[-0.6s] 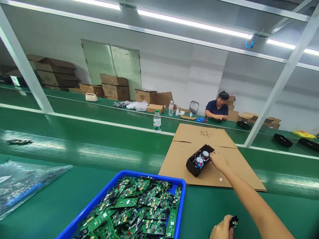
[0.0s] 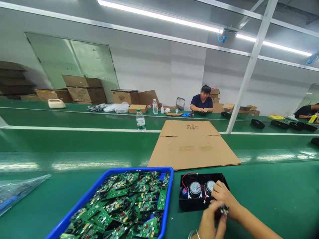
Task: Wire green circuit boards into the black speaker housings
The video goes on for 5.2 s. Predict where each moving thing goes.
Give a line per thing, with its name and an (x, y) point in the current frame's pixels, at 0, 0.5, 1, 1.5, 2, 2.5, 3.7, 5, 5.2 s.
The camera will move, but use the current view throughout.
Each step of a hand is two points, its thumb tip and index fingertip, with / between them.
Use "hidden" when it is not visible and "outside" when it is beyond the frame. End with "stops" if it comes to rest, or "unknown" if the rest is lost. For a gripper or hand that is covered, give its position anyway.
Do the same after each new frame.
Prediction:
green circuit board: (223, 210) (176, 171) (181, 169) (184, 170) (189, 174) (192, 172) (195, 183) (193, 178) (193, 179)
left hand: (222, 214)/(221, 200) (177, 169)/(177, 163) (183, 170)/(182, 167) (189, 173)/(184, 167) (195, 177)/(193, 170) (194, 173)/(194, 171) (200, 188)/(195, 179) (195, 181)/(194, 171) (195, 182)/(195, 174)
right hand: (211, 198)/(213, 199) (195, 177)/(192, 178) (196, 170)/(194, 170) (192, 174)/(192, 177) (197, 176)/(195, 182) (195, 175)/(192, 180) (209, 196)/(201, 194) (199, 184)/(200, 187) (198, 183)/(199, 187)

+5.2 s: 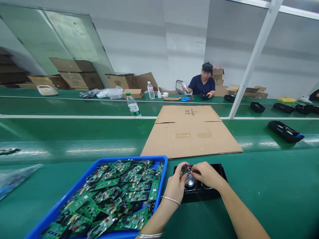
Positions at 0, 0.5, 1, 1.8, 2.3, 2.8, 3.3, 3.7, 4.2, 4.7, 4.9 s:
black speaker housing: (201, 182) (201, 182) (201, 182) (201, 182) (201, 182) (201, 182) (201, 182) (201, 184) (234, 172) (266, 160) hidden
left hand: (188, 174)/(189, 165) (189, 174)/(190, 166) (189, 173)/(190, 166) (189, 174)/(186, 163) (189, 175)/(187, 164) (190, 174)/(189, 166) (189, 174)/(189, 166) (184, 169)/(184, 164) (153, 172)/(155, 164) (143, 171)/(145, 162) (134, 174)/(138, 164)
right hand: (193, 174)/(194, 178) (192, 173)/(190, 172) (192, 174)/(190, 172) (196, 176)/(195, 178) (197, 178)/(195, 181) (194, 175)/(192, 172) (193, 174)/(190, 167) (210, 199)/(200, 167) unknown

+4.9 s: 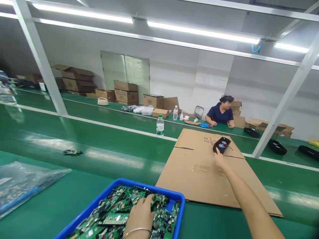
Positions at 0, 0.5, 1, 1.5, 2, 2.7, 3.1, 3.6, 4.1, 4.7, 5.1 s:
black speaker housing: (221, 145) (218, 151) (210, 171) outside outside stops
green circuit board: hidden (149, 207) (144, 211) (186, 211) (199, 217) (205, 222) (209, 221) (216, 220) (219, 221) outside (217, 236)
left hand: (147, 214)/(153, 199) (144, 216)/(150, 203) (145, 225)/(148, 221) (187, 216)/(177, 212) (202, 213)/(203, 208) (215, 234)/(207, 215) (218, 232)/(216, 214) (218, 225)/(216, 216) (219, 229)/(218, 219) outside outside/(221, 227)
right hand: (215, 162)/(215, 157) (209, 160)/(211, 160) (221, 170)/(218, 172) outside outside (214, 226)/(210, 229) (214, 227)/(210, 230) (219, 226)/(211, 228) (223, 229)/(213, 226) (245, 238)/(239, 237) (229, 235)/(227, 233)

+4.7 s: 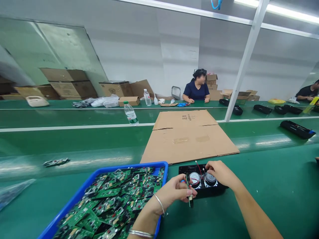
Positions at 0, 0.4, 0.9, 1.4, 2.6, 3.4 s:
green circuit board: (189, 190) (188, 175) (188, 174) (188, 175) (191, 176) (186, 177)
left hand: (194, 192)/(192, 184) (193, 177)/(191, 169) (193, 176)/(188, 169) (193, 176)/(187, 169) (190, 178)/(192, 173) (191, 178)/(186, 175)
right hand: (209, 170)/(205, 171) (199, 173)/(198, 172) (197, 177)/(195, 180) (198, 174)/(196, 177) (193, 180)/(194, 180) (202, 171)/(200, 172)

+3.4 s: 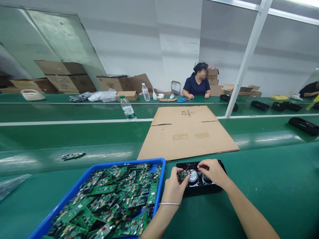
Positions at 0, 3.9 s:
green circuit board: (183, 175) (189, 179)
left hand: (189, 175)/(183, 173) (192, 177)/(188, 177)
right hand: (200, 168)/(198, 170) (200, 197)/(192, 166)

